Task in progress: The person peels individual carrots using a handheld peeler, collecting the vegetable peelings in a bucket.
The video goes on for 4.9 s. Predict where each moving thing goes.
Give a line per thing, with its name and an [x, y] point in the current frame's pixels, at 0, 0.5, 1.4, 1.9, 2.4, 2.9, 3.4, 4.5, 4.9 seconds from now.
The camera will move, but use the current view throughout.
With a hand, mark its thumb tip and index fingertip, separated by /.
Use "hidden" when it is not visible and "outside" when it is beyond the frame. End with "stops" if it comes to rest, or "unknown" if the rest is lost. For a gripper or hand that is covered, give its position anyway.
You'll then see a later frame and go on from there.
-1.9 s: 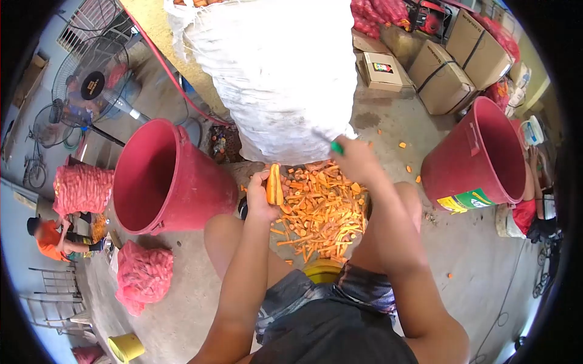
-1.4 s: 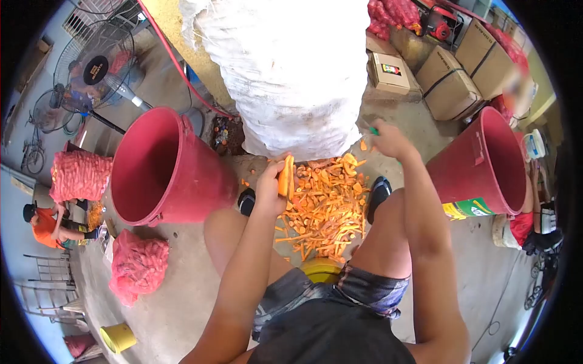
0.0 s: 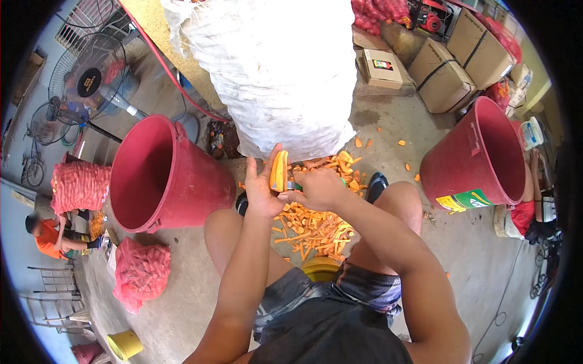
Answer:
green-handled knife: [290, 185] [305, 162] [309, 152] [316, 149] [342, 124] [331, 121] [323, 142] [312, 153] [326, 136]
orange plastic peeler: hidden [301, 193] [301, 184] [277, 159] [320, 133] [316, 131] [308, 157] [298, 169] [308, 151]
carrot: [279, 171] [288, 170] [276, 160] [154, 188] hidden hidden hidden hidden hidden
carrot: hidden hidden hidden outside outside outside [277, 133] [284, 172] [288, 184]
left hand: [249, 158]/[280, 148] [274, 162]/[279, 158] [260, 157]/[275, 157] [205, 144]/[230, 129] outside outside [279, 121]/[279, 120] [279, 163]/[286, 152] [284, 168]/[293, 161]
right hand: [282, 199]/[303, 187] [287, 189]/[314, 172] [293, 166]/[314, 164] [300, 156]/[300, 145] [337, 130]/[332, 119] [329, 127]/[324, 118] [323, 149]/[318, 140] [300, 175]/[300, 154] [310, 152]/[314, 137]

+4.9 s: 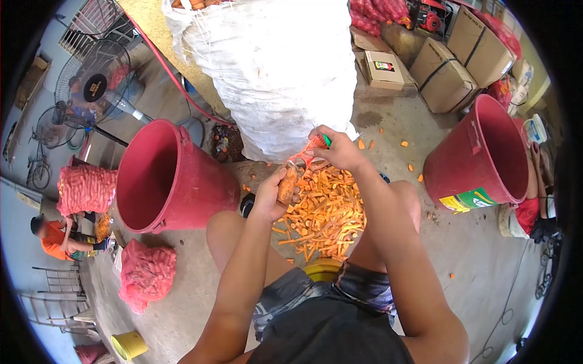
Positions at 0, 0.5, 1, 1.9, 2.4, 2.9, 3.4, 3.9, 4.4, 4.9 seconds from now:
green-handled knife: [324, 137] [307, 159] [306, 163] [323, 138] [315, 151] [325, 136] [320, 143] [311, 152] [307, 160] [306, 161]
orange plastic peeler: [307, 152] [294, 177] [294, 179] [309, 153] [297, 167] [308, 153] [307, 155] [299, 171] [295, 181] [294, 180]
right hand: [309, 153]/[312, 139] [297, 175]/[295, 157] [298, 182]/[295, 161] [311, 157]/[314, 138] [304, 165]/[307, 146] [313, 155]/[316, 142] [308, 163]/[308, 144] [306, 170]/[306, 150] [301, 181]/[301, 159] [301, 178]/[301, 158]

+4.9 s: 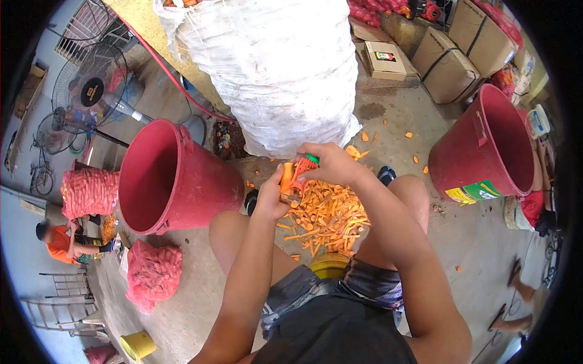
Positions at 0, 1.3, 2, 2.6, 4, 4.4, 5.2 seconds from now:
green-handled knife: [309, 157] [304, 157] [292, 170] [293, 182] [312, 139] [357, 106] [348, 111]
orange plastic peeler: [297, 177] hidden hidden hidden [256, 163] [327, 121] [339, 126]
carrot: [286, 178] [277, 174] [279, 174] [274, 169] [153, 185] hidden hidden
left hand: [278, 163]/[293, 164] [269, 161]/[278, 153] [270, 159]/[279, 149] [267, 155]/[273, 147] [174, 156]/[194, 126] [261, 41]/[257, 26] outside
right hand: [304, 175]/[304, 153] [307, 168]/[312, 158] [285, 201]/[302, 176] [282, 197]/[307, 187] [292, 143]/[293, 142] [346, 118]/[340, 110] [352, 118]/[347, 113]

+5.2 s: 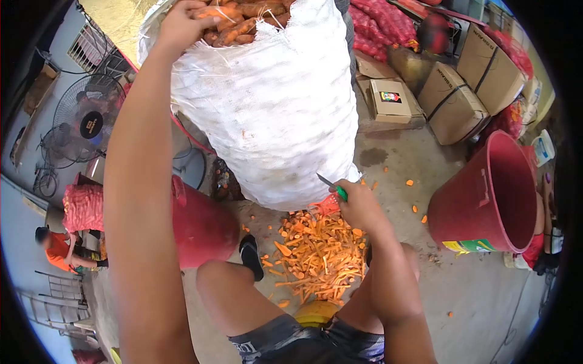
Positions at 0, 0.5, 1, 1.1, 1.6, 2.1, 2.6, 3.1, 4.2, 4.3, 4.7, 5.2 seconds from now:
green-handled knife: [337, 189] [299, 217] [298, 229] [294, 236] [299, 232] [307, 221] [300, 229] [313, 212] [303, 224] [312, 212] [299, 226] [300, 224]
orange plastic peeler: [326, 206] [290, 236] [300, 253] [300, 254] [306, 253] [291, 239] [283, 246] [294, 226] [284, 240] [295, 225] [281, 242] [281, 240]
thick carrot: [215, 14] [242, 212] [253, 261] [248, 253] [258, 259] [256, 256] [262, 264] [256, 282] [264, 272] [257, 280] [259, 262] [260, 261]
left hand: [218, 21]/[202, 11] [258, 222]/[246, 205] [271, 265]/[258, 247] [265, 256]/[254, 242] [274, 260]/[261, 240] [272, 265]/[261, 235] [273, 277]/[264, 240] [260, 296]/[264, 256] [266, 281]/[264, 243] [260, 292]/[263, 250] [263, 273]/[263, 238] [265, 269]/[263, 234]
right hand: [340, 198]/[336, 191] [301, 226]/[297, 216] [300, 243]/[298, 233] [299, 245]/[296, 236] [307, 243]/[307, 234] [290, 250]/[298, 229] [282, 254]/[283, 234] [292, 232]/[296, 216] [284, 247]/[285, 229] [292, 233]/[297, 217] [280, 249]/[283, 229] [281, 245]/[285, 225]

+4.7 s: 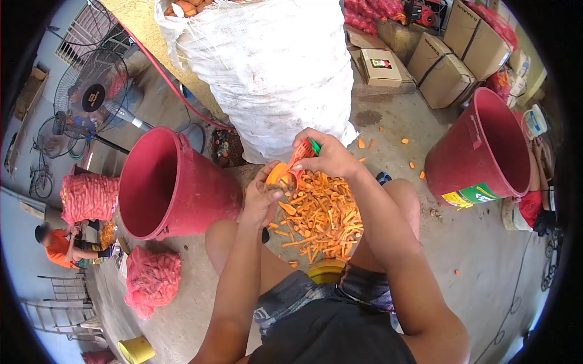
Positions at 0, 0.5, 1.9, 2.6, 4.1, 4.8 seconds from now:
green-handled knife: [313, 144] [314, 143] [326, 133] [323, 135] [317, 143] [315, 145]
orange plastic peeler: [297, 161] [296, 160] [309, 147] [306, 149] [301, 159] [301, 159]
left hand: [281, 192]/[277, 164] [282, 188]/[276, 161] [280, 205]/[282, 168] [273, 188]/[274, 160] [278, 190]/[278, 163] [269, 182]/[273, 160]
right hand: [296, 168]/[297, 148] [296, 165]/[299, 145] [309, 152]/[313, 138] [304, 156]/[308, 141] [299, 166]/[302, 149] [305, 159]/[307, 148]

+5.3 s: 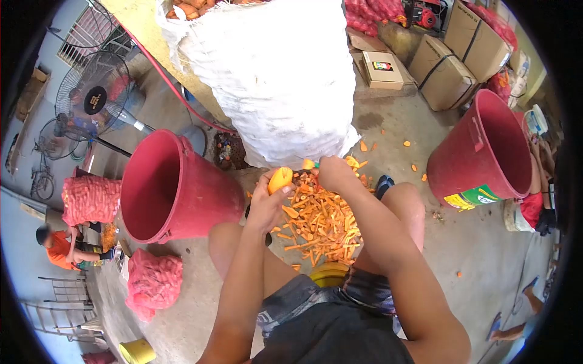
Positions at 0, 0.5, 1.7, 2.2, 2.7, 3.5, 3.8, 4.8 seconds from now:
green-handled knife: [315, 165] [289, 181] [313, 169] [287, 184] [308, 171] [316, 173] [328, 162] [337, 151]
orange plastic peeler: hidden hidden [311, 185] hidden hidden hidden hidden [341, 166]
thick carrot: [280, 180] [279, 175] [271, 177] [271, 177] [280, 183] [249, 179] [147, 176] hidden
left hand: [288, 184]/[280, 170] [289, 182]/[276, 170] [285, 181]/[273, 166] [258, 169]/[273, 173] [271, 172]/[281, 176] [238, 167]/[250, 177] [152, 169]/[170, 143] [217, 5]/[203, 6]
right hand: [318, 174]/[322, 168] [301, 189]/[303, 175] [323, 179]/[319, 173] [296, 189]/[299, 179] [313, 183]/[320, 181] [327, 183]/[328, 178] [340, 168]/[338, 164] [348, 152]/[341, 152]

